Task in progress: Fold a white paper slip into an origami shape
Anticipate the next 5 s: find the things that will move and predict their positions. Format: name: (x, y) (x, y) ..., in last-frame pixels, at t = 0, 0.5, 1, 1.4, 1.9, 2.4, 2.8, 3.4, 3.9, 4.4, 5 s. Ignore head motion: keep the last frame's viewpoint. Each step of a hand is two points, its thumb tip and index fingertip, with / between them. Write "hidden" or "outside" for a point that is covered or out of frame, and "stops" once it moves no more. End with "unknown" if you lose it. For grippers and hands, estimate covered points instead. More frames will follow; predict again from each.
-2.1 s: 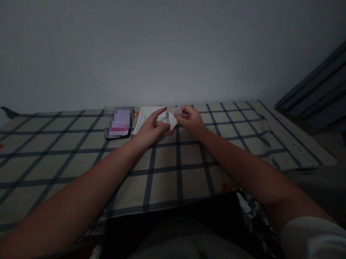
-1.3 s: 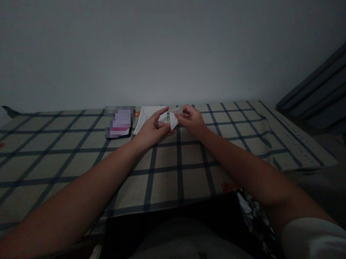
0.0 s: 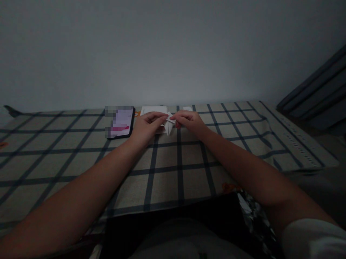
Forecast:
left hand: (167, 119)/(167, 117) (172, 121)/(168, 120) (170, 118)/(168, 124) (169, 116)/(168, 123) (169, 119)/(166, 125) (168, 119)/(166, 120) (171, 119)/(168, 121) (167, 118)/(167, 111) (163, 113)/(168, 112) (162, 112)/(170, 115) (170, 123)/(170, 111)
right hand: (175, 118)/(172, 120) (172, 120)/(173, 112) (169, 122)/(174, 121) (168, 125)/(175, 124) (168, 131)/(173, 127) (167, 131)/(171, 131) (168, 127)/(170, 130) (173, 118)/(170, 111) (170, 121)/(170, 120) (170, 123)/(171, 119) (171, 119)/(173, 110)

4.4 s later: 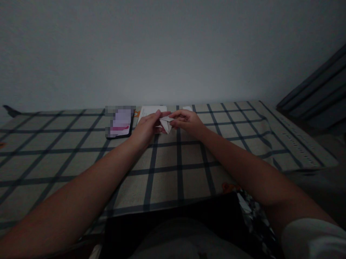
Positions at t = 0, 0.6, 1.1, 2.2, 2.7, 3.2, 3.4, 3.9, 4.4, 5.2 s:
folded white paper slip: (167, 124) (170, 121) (168, 119) (164, 115) (163, 121) (168, 119) stops
left hand: (162, 111)/(170, 115) (170, 122)/(170, 110) (169, 120)/(165, 106) (164, 113)/(168, 116) (163, 116)/(163, 119) (170, 117)/(170, 120) (172, 122)/(171, 124) (170, 119)/(168, 121) (165, 116)/(166, 114) (169, 121)/(167, 122)
right hand: (170, 123)/(171, 119) (171, 119)/(173, 110) (170, 119)/(175, 123) (169, 127)/(166, 120) (168, 127)/(166, 117) (173, 116)/(175, 120) (172, 117)/(175, 116) (171, 120)/(171, 107) (169, 123)/(167, 118) (169, 126)/(166, 122)

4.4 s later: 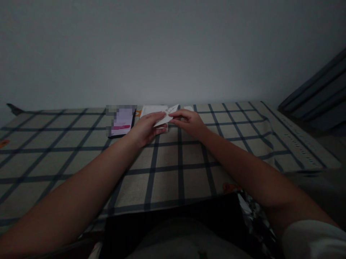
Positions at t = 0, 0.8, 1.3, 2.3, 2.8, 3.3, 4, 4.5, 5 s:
left hand: (167, 115)/(168, 113) (170, 121)/(168, 121) (169, 118)/(169, 122) (170, 123)/(171, 122) (173, 124)/(172, 124) (173, 122)/(170, 123) (172, 121)/(169, 124) unknown
right hand: (171, 122)/(169, 117) (170, 125)/(167, 121) (170, 126)/(167, 119) (171, 122)/(172, 123) (172, 120)/(173, 121) (174, 116)/(176, 111) (172, 117)/(175, 120) stops

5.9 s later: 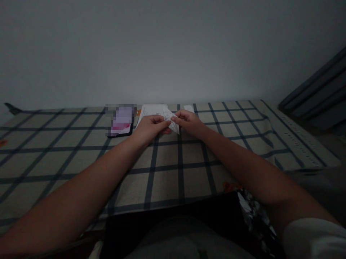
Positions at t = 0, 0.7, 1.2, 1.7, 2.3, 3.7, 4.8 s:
folded white paper slip: (170, 120) (171, 121) (167, 117) (167, 121) (161, 117) stops
left hand: (173, 122)/(169, 126) (174, 123)/(170, 126) (170, 120)/(165, 123) (171, 118)/(169, 120) (167, 113)/(164, 116) (168, 114)/(164, 116) (170, 115)/(168, 118)
right hand: (171, 118)/(175, 122) (170, 118)/(176, 122) (169, 122)/(174, 128) (169, 124)/(175, 131) (168, 126)/(172, 131) (169, 125)/(173, 131) (170, 124)/(175, 127)

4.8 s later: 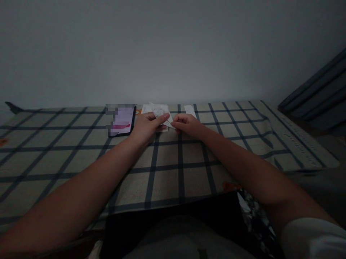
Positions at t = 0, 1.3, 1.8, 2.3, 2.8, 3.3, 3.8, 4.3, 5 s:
folded white paper slip: (162, 115) (163, 116) (161, 115) (165, 118) (167, 121) (168, 123) (167, 121) (164, 119) (168, 125)

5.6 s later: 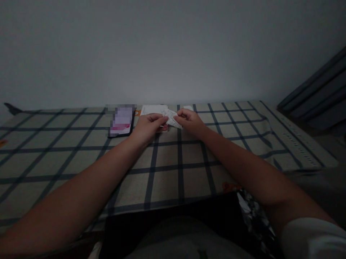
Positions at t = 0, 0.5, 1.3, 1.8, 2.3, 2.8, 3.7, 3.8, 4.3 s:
right hand: (173, 118)/(178, 119) (172, 121)/(175, 122) (166, 130)/(170, 125) (168, 128)/(171, 125) (170, 124)/(171, 124) (170, 125)/(168, 117) (169, 125)/(171, 125) (169, 125)/(171, 125) (170, 122)/(170, 123)

